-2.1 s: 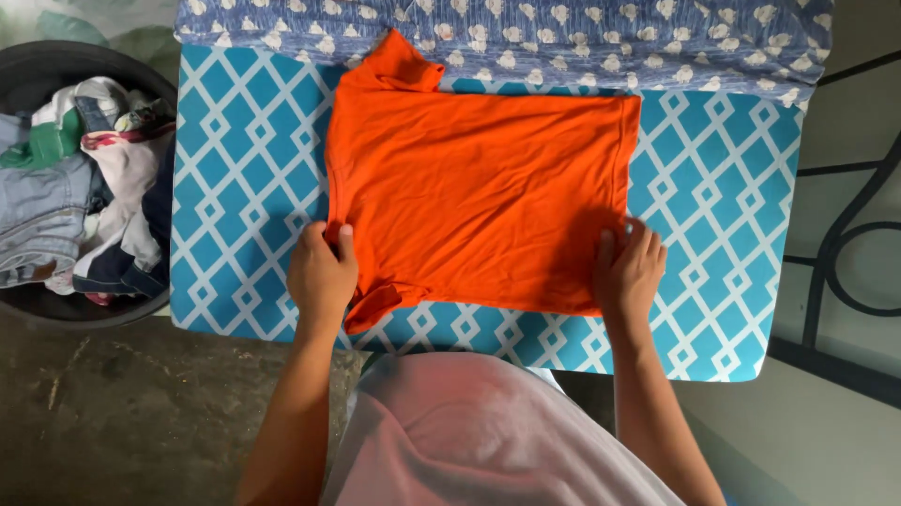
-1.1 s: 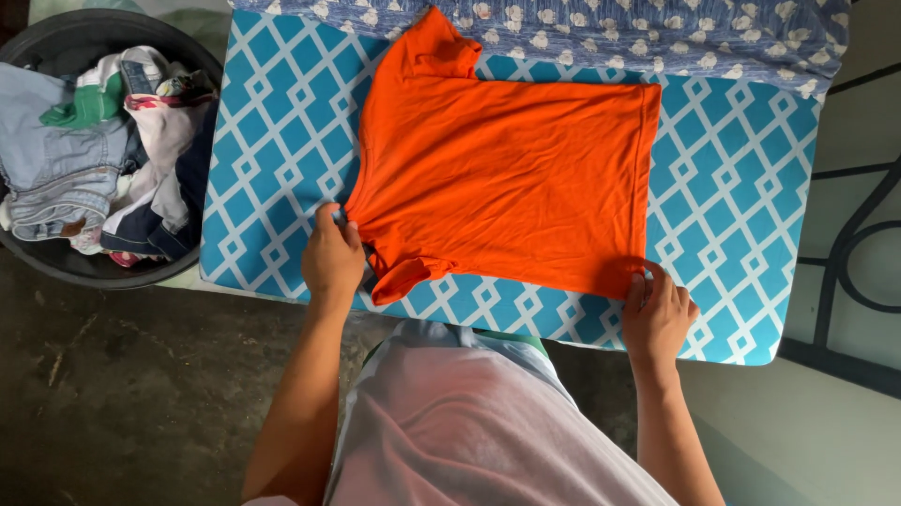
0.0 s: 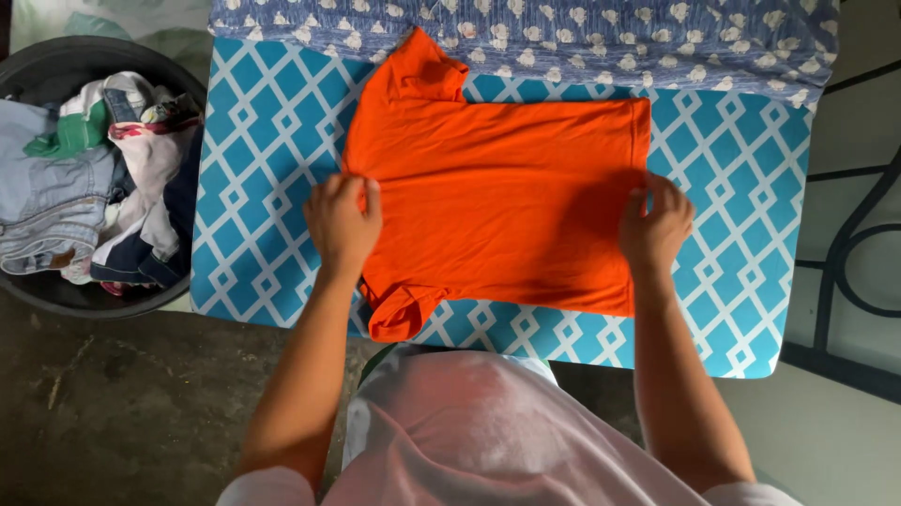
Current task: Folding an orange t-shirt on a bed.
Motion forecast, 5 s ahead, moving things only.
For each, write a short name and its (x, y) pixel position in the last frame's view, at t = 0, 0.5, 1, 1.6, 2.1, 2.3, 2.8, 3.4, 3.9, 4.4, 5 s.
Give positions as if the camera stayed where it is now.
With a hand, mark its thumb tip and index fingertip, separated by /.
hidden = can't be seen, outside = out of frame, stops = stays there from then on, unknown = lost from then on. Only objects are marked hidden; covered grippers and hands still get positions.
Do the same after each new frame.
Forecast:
orange t-shirt: (493, 200) (506, 197) (502, 188) (499, 188) (493, 202) (492, 201) (491, 207) (478, 205) (449, 210) (450, 210) (464, 195)
left hand: (372, 186)/(364, 181) (371, 88)/(362, 85) (454, 139)/(438, 102) (434, 147)/(424, 110) (417, 184)/(403, 146) (406, 196)/(395, 156) (426, 280)/(416, 229) (389, 337)/(376, 314) (369, 341)/(361, 334) (313, 226)/(292, 203) (328, 217)/(317, 211)
right hand: (636, 191)/(644, 175) (651, 121)/(665, 123) (537, 129)/(545, 99) (599, 131)/(628, 95) (577, 196)/(594, 163) (624, 209)/(646, 182) (549, 270)/(579, 239) (523, 296)/(521, 276) (403, 311)/(403, 306) (409, 330)/(414, 317) (422, 315)/(421, 322)

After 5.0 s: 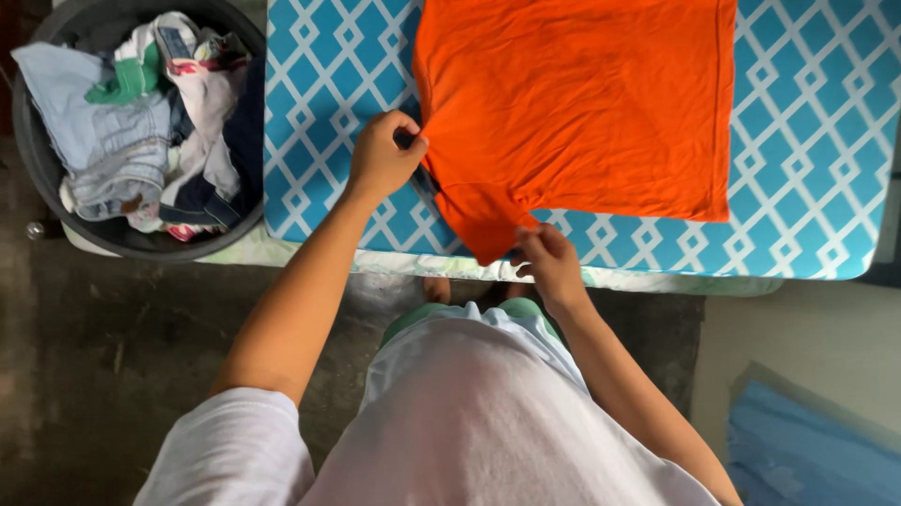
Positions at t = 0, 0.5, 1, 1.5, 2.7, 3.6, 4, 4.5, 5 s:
orange t-shirt: (570, 101) (580, 100) (571, 103) (569, 103) (566, 109) (564, 82) (553, 99) (562, 94) (567, 80)
left hand: (425, 139)/(413, 133) (438, 142)/(427, 115) (431, 155)/(419, 116) (427, 170)/(414, 113) (425, 161)/(414, 117) (431, 217)/(444, 200) (426, 226)/(444, 207) (421, 142)/(424, 129) (431, 90)/(421, 91)
right hand: (524, 230)/(520, 242) (509, 249)/(498, 246) (515, 248)/(507, 250) (443, 210)/(445, 206) (430, 218)/(435, 223) (641, 206)/(642, 187) (688, 221)/(689, 201) (719, 137)/(715, 141) (729, 99)/(730, 100)

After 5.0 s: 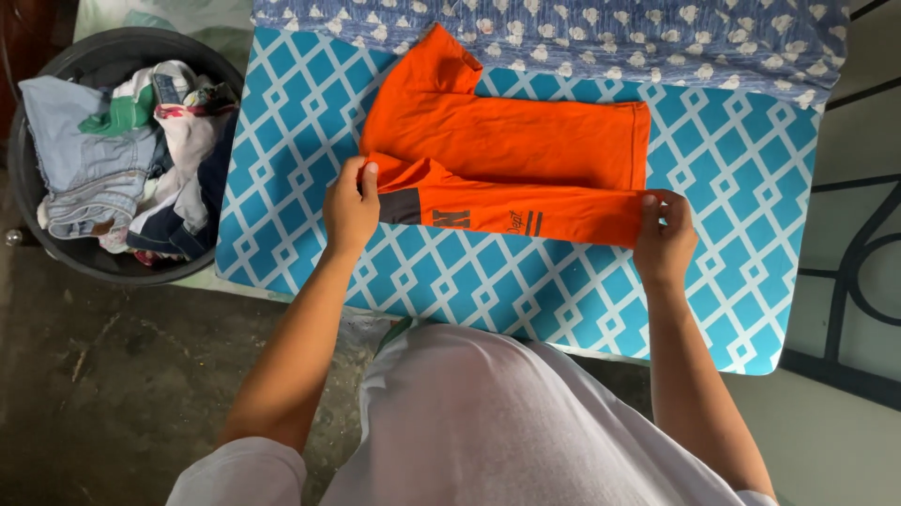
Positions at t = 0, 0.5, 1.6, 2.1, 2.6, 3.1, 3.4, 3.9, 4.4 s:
orange t-shirt: (501, 166) (500, 169) (504, 170) (506, 173) (511, 172) (507, 175) (512, 178) stops
left hand: (376, 165)/(372, 162) (378, 174)/(377, 149) (395, 164)/(387, 159) (458, 193)/(458, 174) (472, 195)/(466, 192) (485, 224)/(492, 206) (484, 231)/(506, 207) (496, 237)/(510, 202) (506, 250)/(502, 199)
right hand: (647, 197)/(653, 195) (633, 208)/(648, 195) (635, 209)/(652, 200) (647, 213)/(657, 216) (650, 217)/(657, 216) (638, 226)/(643, 228) (650, 226)/(652, 215) (633, 236)/(635, 229) (569, 233)/(589, 201)

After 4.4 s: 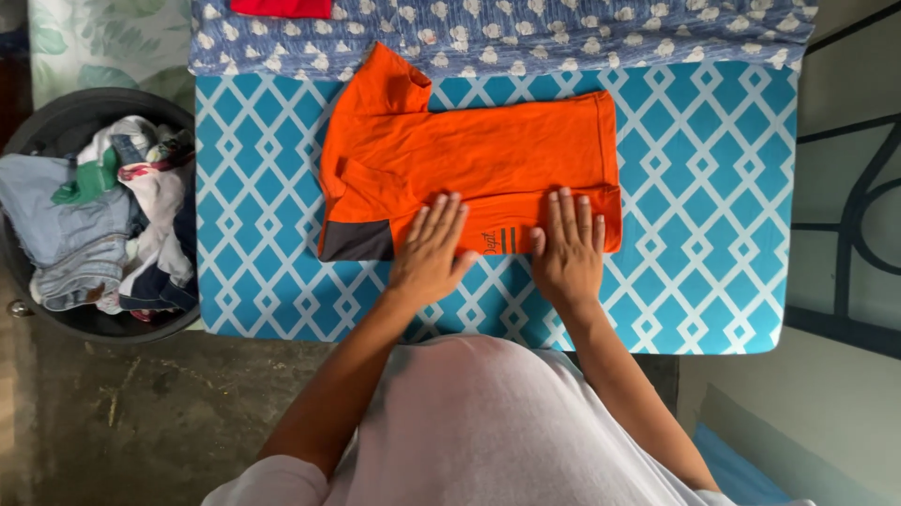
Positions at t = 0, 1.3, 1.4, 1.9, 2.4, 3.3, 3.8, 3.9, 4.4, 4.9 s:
orange t-shirt: (470, 181) (431, 189) (430, 198) (429, 206) (437, 205) (412, 197) (423, 196) (425, 194) (427, 194) (440, 196)
left hand: (475, 255)/(462, 204) (300, 238)/(283, 240) (295, 240)/(281, 242) (363, 255)/(360, 244) (323, 197)/(321, 163) (312, 256)/(309, 236) (310, 253)/(320, 249) (313, 258)/(326, 253) (346, 235)/(345, 220) (388, 250)/(381, 215)
right hand: (533, 229)/(550, 192) (562, 226)/(585, 243) (564, 239)/(585, 258) (529, 251)/(531, 240) (401, 217)/(403, 198) (373, 256)/(367, 224) (387, 236)/(379, 214) (391, 239)/(381, 229) (397, 243)/(389, 235) (499, 226)/(508, 189)

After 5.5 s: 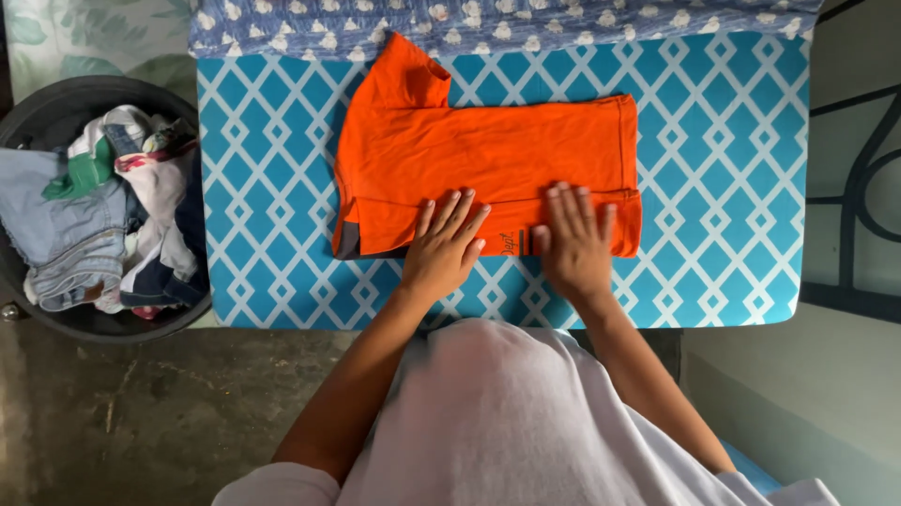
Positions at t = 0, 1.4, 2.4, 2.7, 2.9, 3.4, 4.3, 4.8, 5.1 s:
orange t-shirt: (487, 181) (497, 195) (505, 179) (503, 173) (505, 177) (499, 179) (492, 172) (491, 162) (489, 186)
left hand: (482, 243)/(485, 207) (355, 140)/(337, 140) (459, 85)/(448, 84) (443, 65)/(429, 55) (392, 90)/(369, 86) (390, 89)/(365, 89) (375, 99)/(355, 85) (366, 85)/(348, 58) (359, 160)/(341, 125)
right hand: (540, 227)/(554, 189) (651, 158)/(660, 149) (585, 131)/(593, 108) (487, 130)/(480, 105) (564, 117)/(569, 97) (624, 112)/(635, 135) (630, 107)/(632, 101) (627, 113)/(632, 102) (636, 167)/(630, 150)

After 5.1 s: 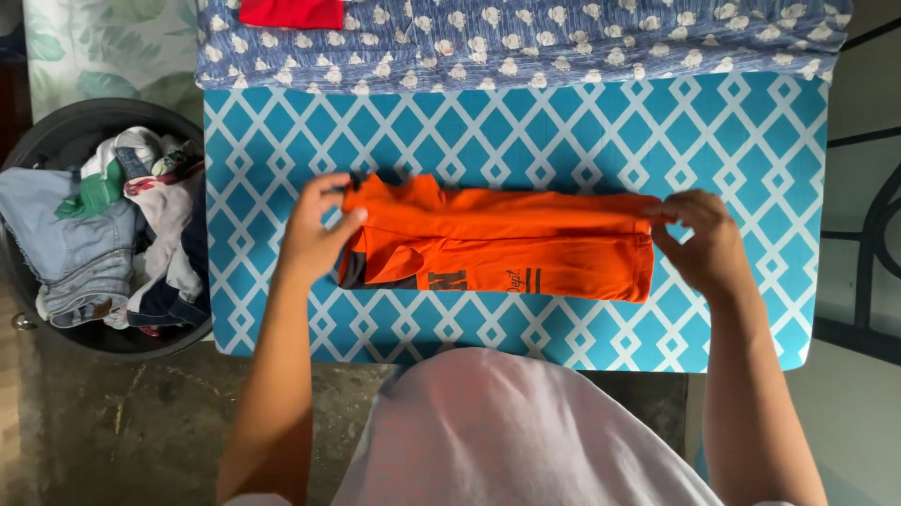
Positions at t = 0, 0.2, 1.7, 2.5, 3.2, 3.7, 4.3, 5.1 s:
left hand: (364, 213)/(347, 177) (377, 239)/(353, 208) (417, 235)/(408, 203) (390, 181)/(380, 170) (472, 232)/(472, 219) (464, 220)/(461, 208) (433, 178)/(431, 180) (479, 223)/(456, 174)
right hand: (650, 226)/(644, 208) (630, 251)/(626, 231) (470, 239)/(473, 206) (648, 189)/(656, 194) (513, 245)/(516, 227) (515, 239)/(518, 227) (519, 250)/(517, 236) (642, 209)/(679, 193)

